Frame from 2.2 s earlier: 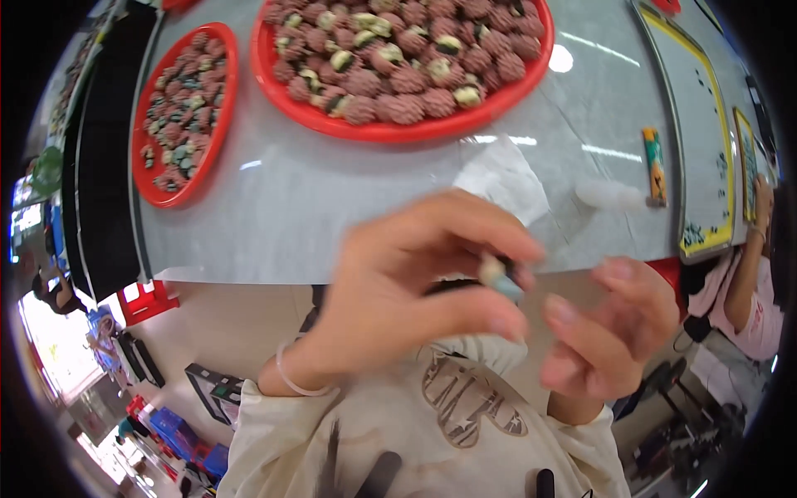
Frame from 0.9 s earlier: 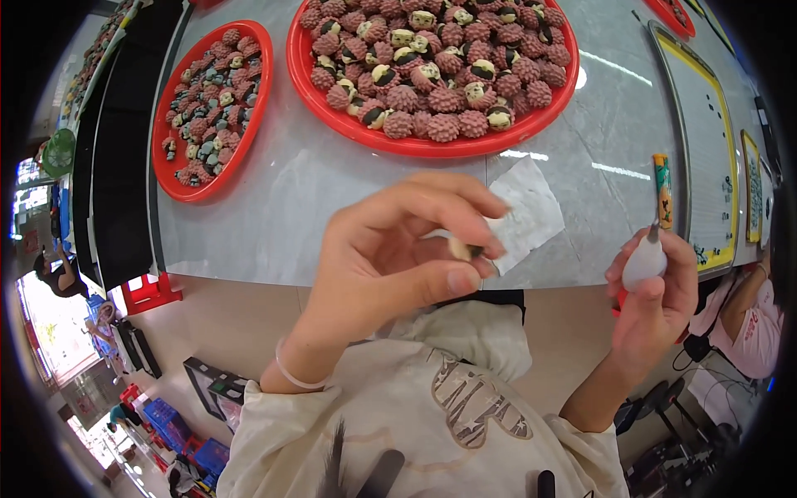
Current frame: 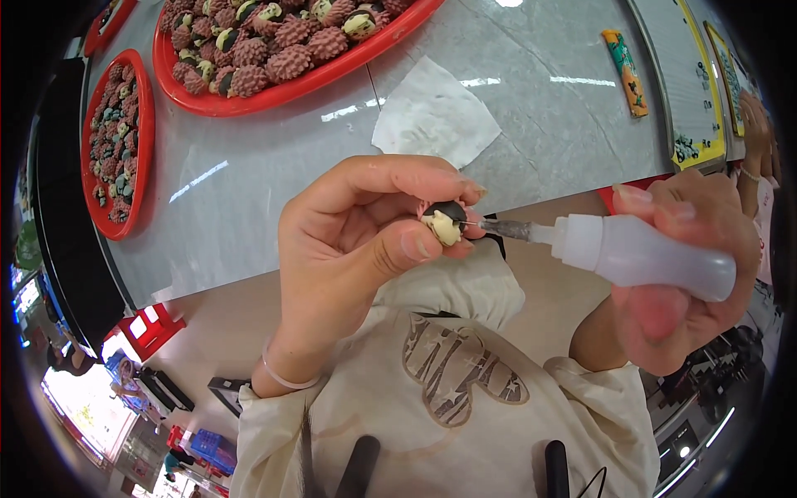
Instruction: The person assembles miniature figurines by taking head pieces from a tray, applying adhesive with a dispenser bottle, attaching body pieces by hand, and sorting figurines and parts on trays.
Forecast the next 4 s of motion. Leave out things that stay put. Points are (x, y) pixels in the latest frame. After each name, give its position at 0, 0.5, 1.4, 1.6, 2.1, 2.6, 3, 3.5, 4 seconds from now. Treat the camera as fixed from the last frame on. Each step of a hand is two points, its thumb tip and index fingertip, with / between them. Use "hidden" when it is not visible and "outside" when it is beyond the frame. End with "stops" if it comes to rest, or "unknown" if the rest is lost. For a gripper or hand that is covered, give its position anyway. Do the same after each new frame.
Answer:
translucent glue bottle with needle tip: (641, 254) (656, 134) (612, 121) stops
pink-capped figurine head: (443, 222) (446, 221) (418, 199) (413, 195) (464, 230) (495, 252) (486, 251) (478, 265) (365, 245)
blue figurine body: hidden hidden hidden hidden (715, 188) (579, 231) (549, 255) (505, 268) (382, 263)
right hand: (654, 325)/(688, 188) (664, 173)/(682, 125) (690, 151)/(687, 137) (699, 147)/(695, 125) (728, 211)/(724, 167) (608, 269)/(607, 187) (557, 282)/(580, 232) (518, 254)/(534, 258) (429, 288)/(433, 257)

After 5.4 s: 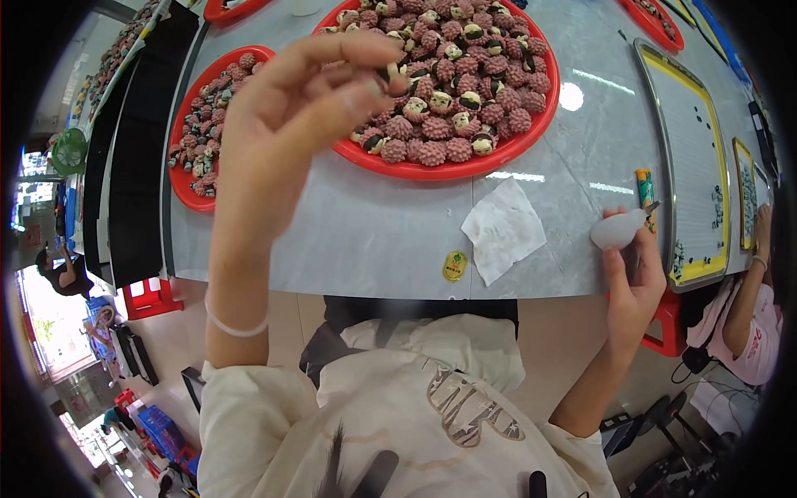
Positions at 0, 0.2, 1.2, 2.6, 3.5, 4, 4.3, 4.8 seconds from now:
translucent glue bottle with needle tip: (620, 228) (580, 241) (617, 294) (635, 228) stops
pink-capped figurine head: (394, 78) (448, 234) (502, 295) (510, 301) (499, 289) (526, 309) (537, 315) (530, 323)
blue figurine body: hidden hidden hidden hidden (695, 259) (671, 289) (623, 310) (550, 327)
left hand: (370, 94)/(383, 58) (442, 261)/(436, 211) (493, 307)/(506, 271) (508, 308)/(505, 272) (498, 291)/(495, 267) (523, 315)/(524, 284) (543, 317)/(532, 280) (527, 346)/(519, 296)
right hand: (613, 247)/(626, 218) (615, 237)/(615, 211) (650, 321)/(640, 246) (627, 234)/(658, 225) (706, 258)/(708, 244) (693, 302)/(678, 272) (638, 323)/(629, 286) (539, 350)/(571, 324)

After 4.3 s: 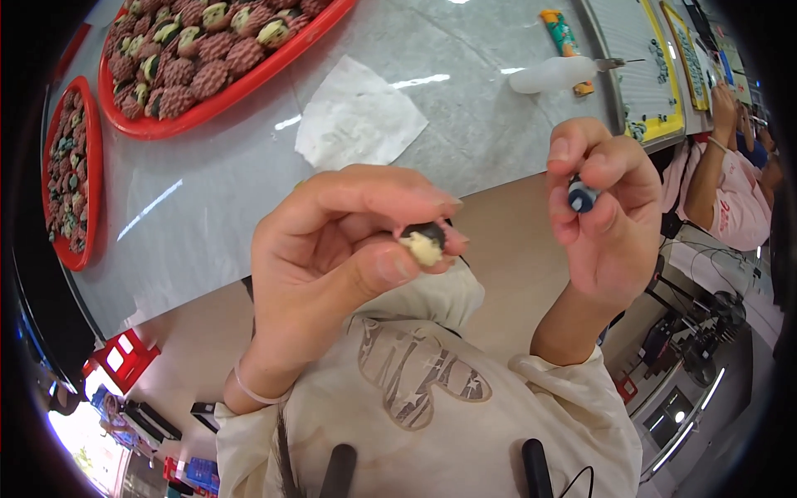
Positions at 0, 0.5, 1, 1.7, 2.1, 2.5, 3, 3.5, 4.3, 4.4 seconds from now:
translucent glue bottle with needle tip: (557, 75) (557, 75) (557, 75) (557, 75) (557, 75) (427, 68) (442, 91) (561, 175) (622, 139) (617, 122)
pink-capped figurine head: (423, 243) (417, 258) (390, 235) hidden hidden hidden hidden hidden hidden hidden
blue figurine body: (582, 195) (456, 255) (422, 235) hidden hidden hidden hidden hidden hidden hidden
pink-capped figurine head: hidden hidden hidden hidden hidden (167, 184) (289, 230) (355, 223) stops
left hand: (425, 248)/(405, 186) (415, 304)/(393, 218) (404, 292)/(384, 218) (55, 140)/(61, 104) (122, 68)/(121, 64) (169, 217)/(167, 168) (281, 251)/(292, 189) (342, 242)/(352, 181) (341, 245)/(346, 187) (337, 247)/(345, 189)
right hand: (614, 213)/(579, 155) (453, 294)/(491, 243) (406, 272)/(445, 234) (558, 189)/(545, 133) (600, 161)/(592, 136) (493, 94)/(506, 37) (475, 115)/(482, 75) (660, 203)/(586, 109) (676, 222)/(635, 133) (658, 180)/(624, 118)

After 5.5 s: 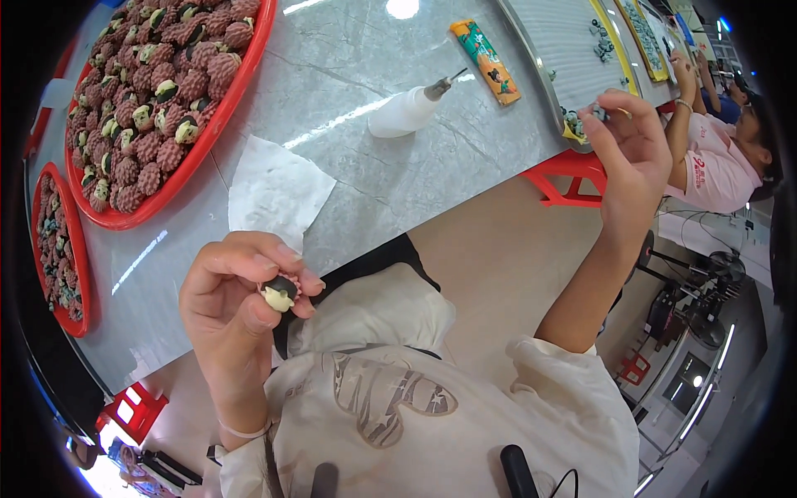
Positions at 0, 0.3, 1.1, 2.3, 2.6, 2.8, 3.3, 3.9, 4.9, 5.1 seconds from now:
translucent glue bottle with needle tip: (406, 112) (406, 112) (406, 112) (406, 112) (406, 112) (406, 112) (406, 112) (381, 122) (468, 241) (481, 257)
pink-capped figurine head: (279, 291) (301, 299) (318, 295) (33, 279) hidden hidden hidden hidden hidden hidden
blue figurine body: (594, 113) (571, 158) (384, 279) hidden hidden hidden hidden hidden hidden hidden
pink-capped figurine head: hidden hidden hidden hidden hidden hidden hidden (95, 206) (271, 280) (273, 281)
left hand: (265, 311)/(265, 259) (278, 319)/(289, 263) (311, 322)/(308, 242) unknown
right hand: (591, 122)/(596, 101) (581, 175)/(580, 132) (402, 308)/(408, 230) (403, 248)/(405, 191) (392, 235)/(382, 212) (404, 224)/(394, 206) (446, 208)/(433, 192) (404, 132)/(396, 87) (524, 283)/(495, 142) (540, 291)/(524, 158)

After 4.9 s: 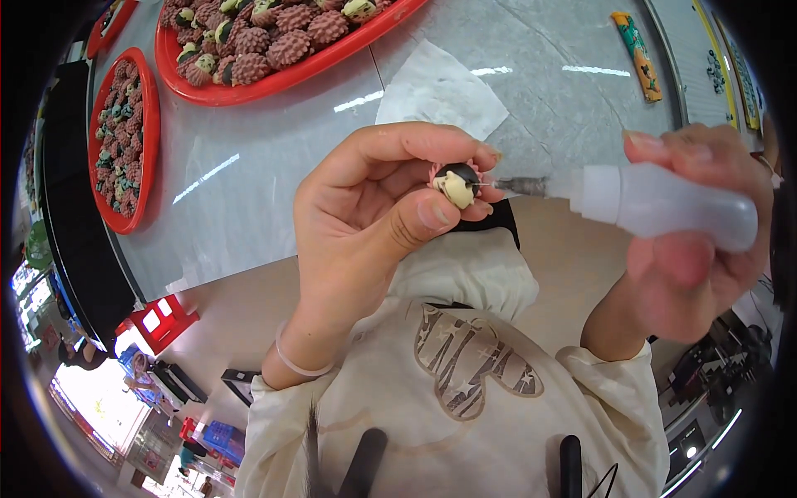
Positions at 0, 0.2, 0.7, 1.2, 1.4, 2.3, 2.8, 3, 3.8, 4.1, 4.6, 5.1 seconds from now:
translucent glue bottle with needle tip: (654, 203) (652, 224) (629, 79) (616, 94) (616, 94) (616, 94) (616, 94) (616, 94) (616, 94) (616, 94) (637, 114) (674, 167)
pink-capped figurine head: (456, 184) (458, 186) (458, 188) (477, 199) (490, 201) (529, 227) (530, 228) (501, 209) hidden hidden hidden hidden
blue figurine body: hidden hidden hidden (692, 131) (689, 130) (566, 226) (556, 229) (529, 213) hidden hidden hidden hidden
pink-capped figurine head: hidden hidden hidden hidden hidden hidden hidden hidden hidden hidden (284, 105) (437, 183)
left hand: (461, 205)/(450, 135) (460, 209)/(453, 140) (453, 206)/(450, 152) (480, 209)/(459, 166) (496, 213)/(475, 170) (543, 260)/(509, 185) (532, 290)/(508, 202) (536, 269)/(504, 163) (210, 8)/outside outside (279, 154)/(265, 89) (443, 205)/(442, 135)
right hand: (704, 248)/(682, 127) (702, 264)/(698, 148) (626, 105)/(674, 80) (700, 140)/(697, 119) (701, 138)/(696, 122) (573, 247)/(597, 208) (535, 247)/(579, 221) (509, 250)/(545, 214) (652, 164)/(646, 132) (680, 151)/(678, 126) (647, 129)/(632, 75) (724, 228)/(680, 109)

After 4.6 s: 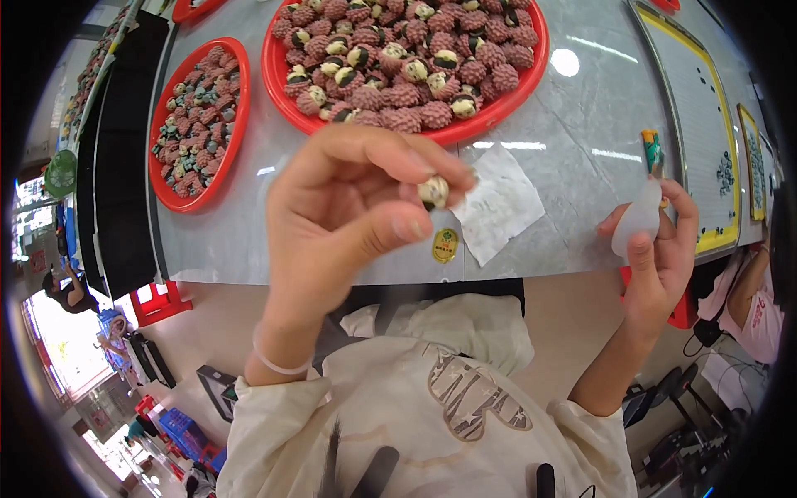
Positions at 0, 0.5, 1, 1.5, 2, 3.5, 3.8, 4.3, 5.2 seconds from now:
translucent glue bottle with needle tip: (639, 220) (653, 266) (637, 275) (630, 322) (630, 201) (616, 199) stops
pink-capped figurine head: (432, 192) (495, 258) (505, 272) (502, 270) (504, 272) (503, 268) (516, 276) (541, 293) (535, 292)
blue figurine body: hidden hidden hidden hidden hidden hidden (703, 256) (629, 284) (557, 303)
left hand: (430, 225)/(413, 169) (499, 274)/(501, 225) (503, 300)/(505, 233) (503, 284)/(501, 234) (495, 285)/(505, 241) (501, 277)/(493, 243) (511, 284)/(509, 250) (547, 301)/(534, 255) (539, 302)/(529, 256)
right hand: (640, 236)/(642, 190) (676, 308)/(667, 224) (667, 311)/(659, 222) (650, 383)/(685, 287) (628, 220)/(663, 193) (707, 236)/(706, 224) (714, 261)/(711, 241) (642, 297)/(641, 261) (549, 323)/(581, 299)

